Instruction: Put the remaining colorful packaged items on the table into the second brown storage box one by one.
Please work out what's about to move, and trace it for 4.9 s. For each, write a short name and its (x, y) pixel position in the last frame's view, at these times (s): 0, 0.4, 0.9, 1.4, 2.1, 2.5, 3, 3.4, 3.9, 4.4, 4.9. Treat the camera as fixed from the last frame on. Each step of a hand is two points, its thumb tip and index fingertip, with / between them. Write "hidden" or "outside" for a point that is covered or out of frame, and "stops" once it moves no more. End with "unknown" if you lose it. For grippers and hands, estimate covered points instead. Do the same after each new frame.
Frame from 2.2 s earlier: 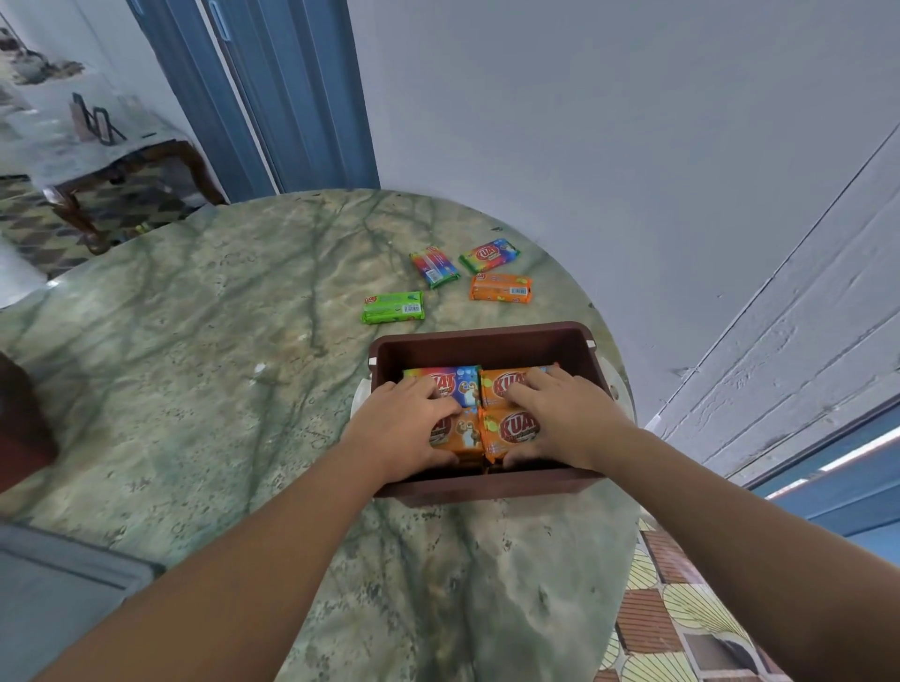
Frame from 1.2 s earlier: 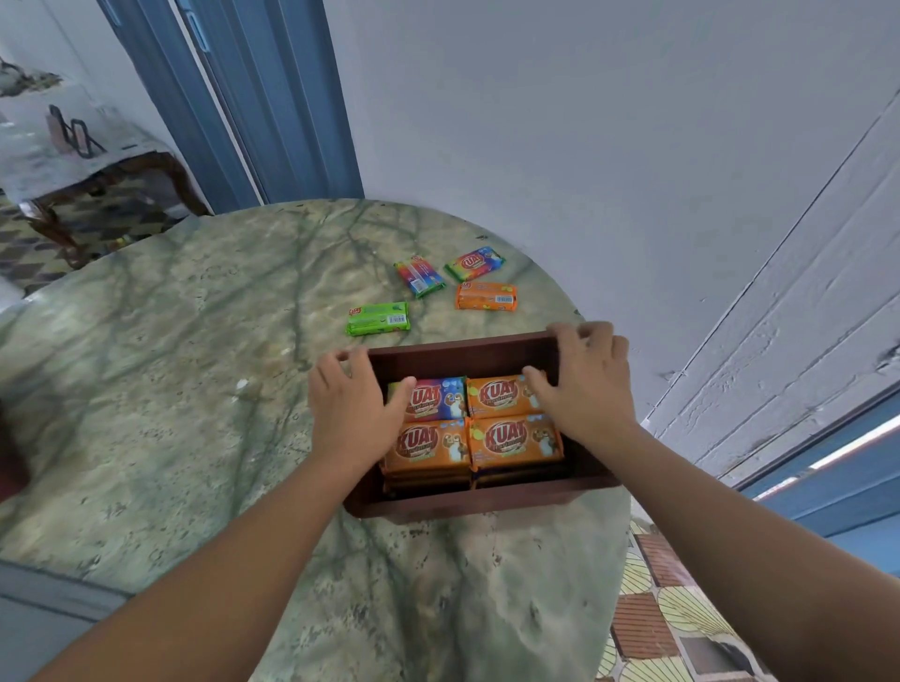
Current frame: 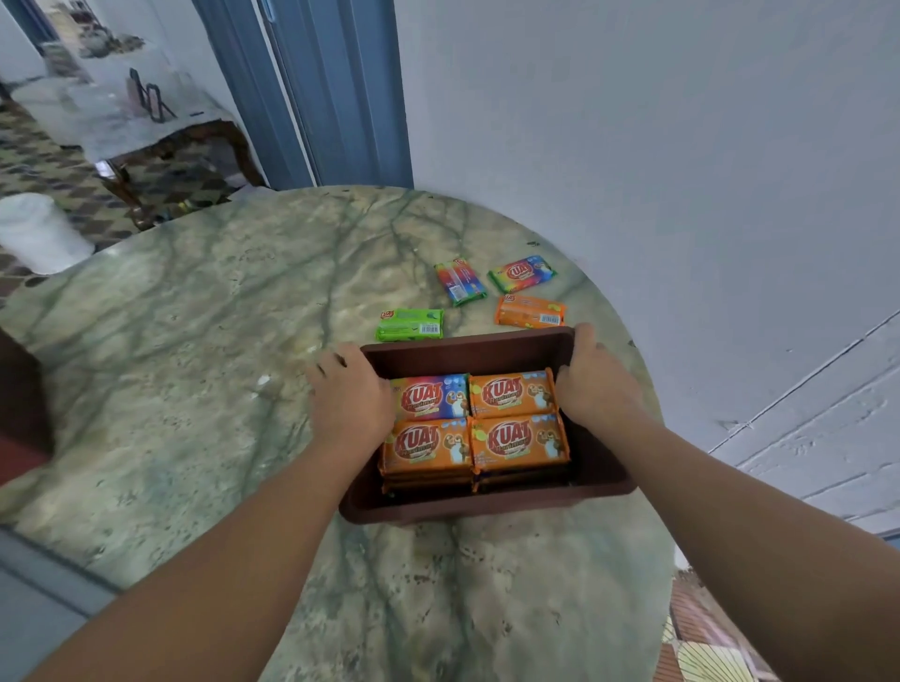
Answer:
green soap packet: (411, 325) (411, 325) (426, 327) (427, 297) (444, 381) (438, 392) (433, 395) stops
orange soap packet: (530, 312) (530, 312) (512, 310) (493, 274) (511, 383) (509, 383) (499, 388) (503, 387) (498, 388) (506, 385) (506, 385)
left hand: (375, 378)/(351, 359) (434, 308)/(430, 315) (410, 351)/(420, 306) (444, 317)/(411, 293) (442, 384)/(435, 365) (444, 400)/(428, 354) (435, 414)/(436, 373) (436, 414)/(436, 372) (440, 407)/(443, 375) (461, 322)/(452, 337) (481, 284)/(472, 281)
right hand: (560, 362)/(573, 342) (521, 296)/(525, 295) (513, 337)/(524, 303) (484, 297)/(506, 265) (512, 415)/(505, 352) (507, 406)/(504, 346) (509, 382)/(496, 357) (506, 364)/(488, 346) (494, 404)/(479, 373) (518, 324)/(510, 319) (521, 298)/(515, 272)

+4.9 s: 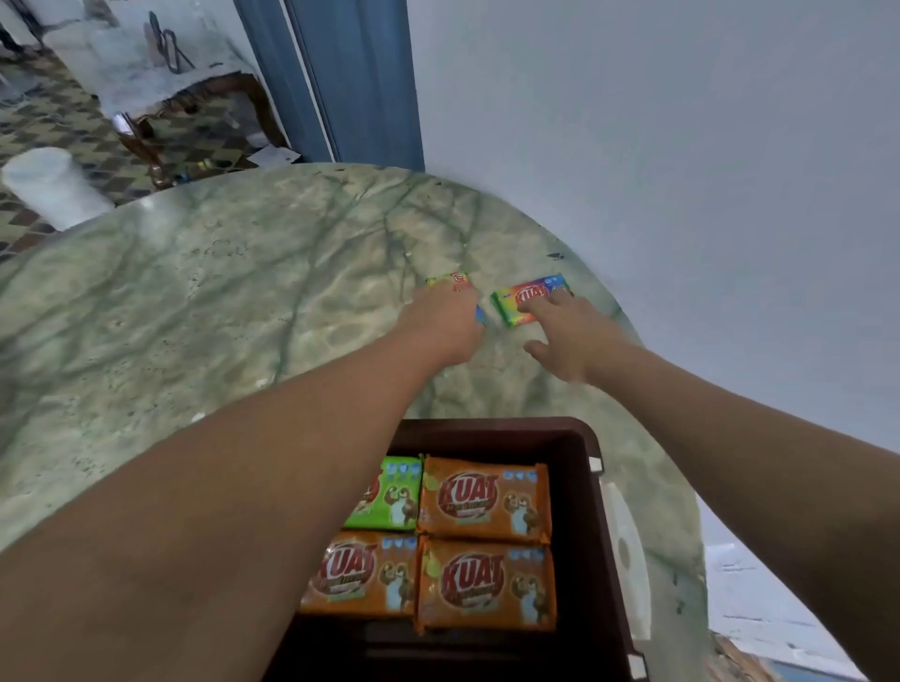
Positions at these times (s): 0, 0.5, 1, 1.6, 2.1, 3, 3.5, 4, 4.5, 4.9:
brown storage box with white latches: (457, 555) (457, 555) (457, 555) (457, 555) (457, 555) (457, 555) (457, 555) (457, 555) (457, 555) (435, 554)
rainbow soap packet: (456, 295) (454, 289) (433, 314) (330, 384) (363, 551) (341, 571) (357, 567) (372, 571) (370, 558) outside
rainbow soap packet: (532, 298) (522, 304) (502, 309) (458, 421) (477, 609) (456, 616) (461, 611) (463, 610) (466, 597) outside
left hand: (475, 318)/(465, 311) (481, 309)/(429, 284) (461, 349)/(406, 315) (366, 446)/(307, 355) (350, 567)/(351, 521) (354, 578)/(325, 579) (311, 562)/(314, 486) (368, 632)/(353, 545) (389, 614)/(377, 515) (317, 484)/(249, 450)
right hand: (526, 341)/(523, 302) (536, 324)/(519, 288) (487, 339)/(507, 297) (444, 451)/(468, 356) (470, 630)/(470, 510) (453, 638)/(444, 508) (447, 647)/(451, 536) (449, 643)/(452, 537) (448, 631)/(443, 535) (540, 499)/(598, 452)

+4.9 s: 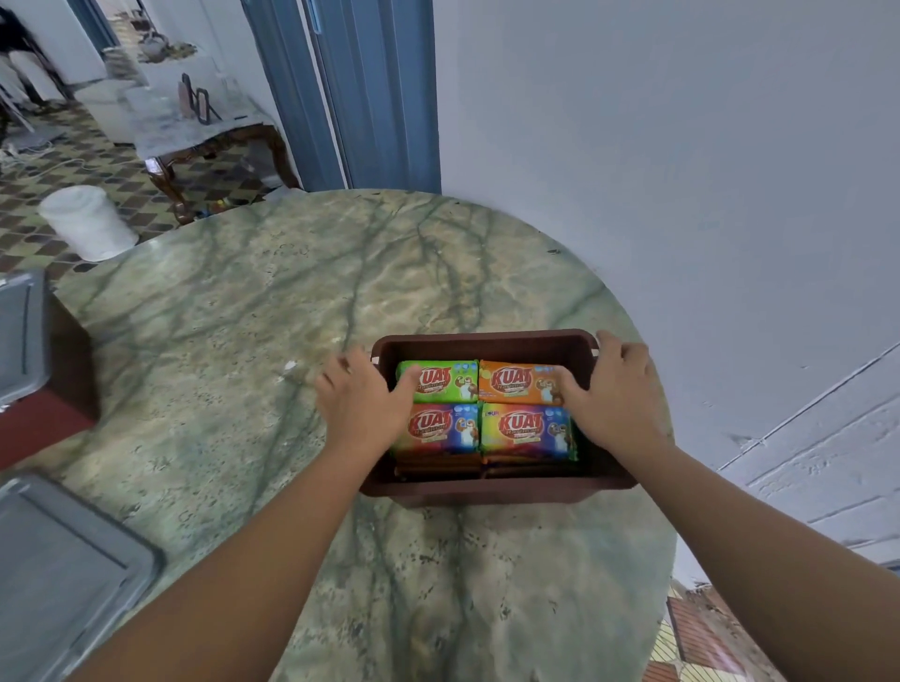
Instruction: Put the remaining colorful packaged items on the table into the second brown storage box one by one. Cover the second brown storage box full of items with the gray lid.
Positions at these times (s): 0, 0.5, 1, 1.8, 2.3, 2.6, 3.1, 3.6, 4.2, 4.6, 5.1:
brown storage box with white latches: (492, 416) (494, 415) (461, 450) (237, 640) outside stops
gray plastic lid: (53, 570) (53, 570) (53, 570) (53, 570) (53, 570) (53, 570) (72, 586) (79, 571) (95, 554) (226, 584) (268, 599)
left hand: (416, 364)/(362, 352) (390, 367)/(378, 372) (349, 408)/(345, 401) (121, 552)/(113, 552) outside/(21, 561) outside outside outside outside (26, 571)/(33, 585) (96, 590)/(39, 609)
right hand: (562, 371)/(597, 345) (578, 374)/(591, 365) (552, 405)/(561, 391) (374, 580)/(391, 569) (319, 593)/(361, 544) outside outside/(100, 578) (27, 595)/(131, 556) (36, 527)/(141, 475) (220, 560)/(313, 517) (300, 578)/(386, 532)

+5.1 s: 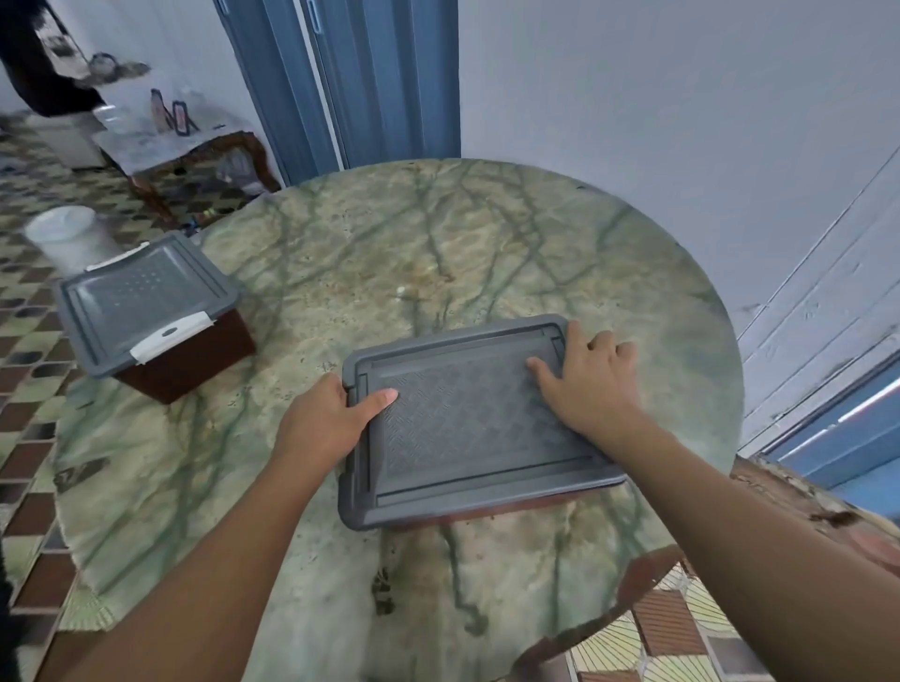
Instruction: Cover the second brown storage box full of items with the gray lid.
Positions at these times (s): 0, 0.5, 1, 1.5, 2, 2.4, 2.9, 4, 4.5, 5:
brown storage box with white latches: (485, 513) (485, 513) (485, 513) (485, 513) (485, 513) (485, 513) hidden (442, 463) (465, 385) (478, 326)
gray plastic lid: (471, 419) (474, 426) (447, 428) (453, 424) (454, 424) (456, 426) (458, 429) (452, 362) (474, 297) (483, 247)
left hand: (394, 385)/(351, 407) (394, 388)/(364, 414) (370, 383)/(344, 403) (375, 412)/(334, 375) (374, 414)/(334, 379) (397, 383)/(371, 328) (452, 338)/(424, 356) (389, 326)/(385, 354) (418, 267)/(413, 294) (433, 223)/(426, 246)
right hand: (533, 355)/(574, 329) (533, 364)/(565, 372) (523, 374)/(568, 374) (525, 375)/(587, 348) (556, 371)/(553, 402) (554, 372)/(562, 389) (553, 355)/(572, 357) (519, 353)/(526, 378) (531, 285)/(535, 308) (536, 232)/(540, 252)

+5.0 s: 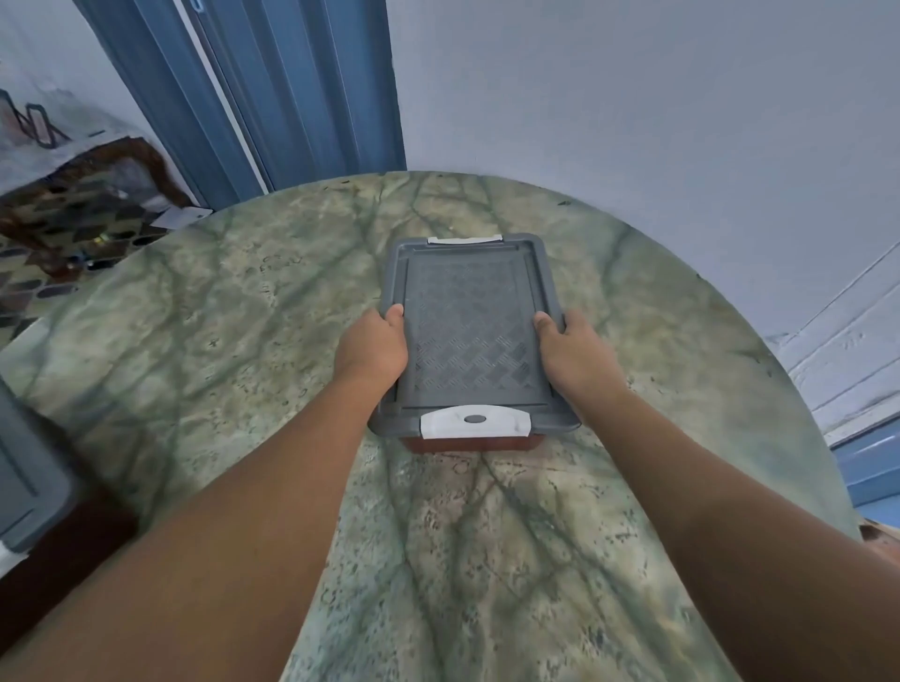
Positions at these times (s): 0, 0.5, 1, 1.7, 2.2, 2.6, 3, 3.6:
brown storage box with white latches: (474, 440) (466, 421) stops
closed brown storage box with gray lid: (31, 506) (31, 506) (31, 506) outside (102, 496) (217, 482) (247, 421) (279, 340)
left hand: (391, 300)/(383, 327) (358, 334)/(336, 355) outside outside outside (43, 531)/(49, 564) (106, 444)/(110, 476) (166, 345)/(170, 367)
right hand: (547, 309)/(551, 330) (521, 335)/(556, 309) (108, 443)/(150, 448) (38, 455)/(98, 458) (132, 563)/(159, 578) (247, 588)/(251, 636) (277, 499)/(284, 535) (313, 377)/(327, 401)

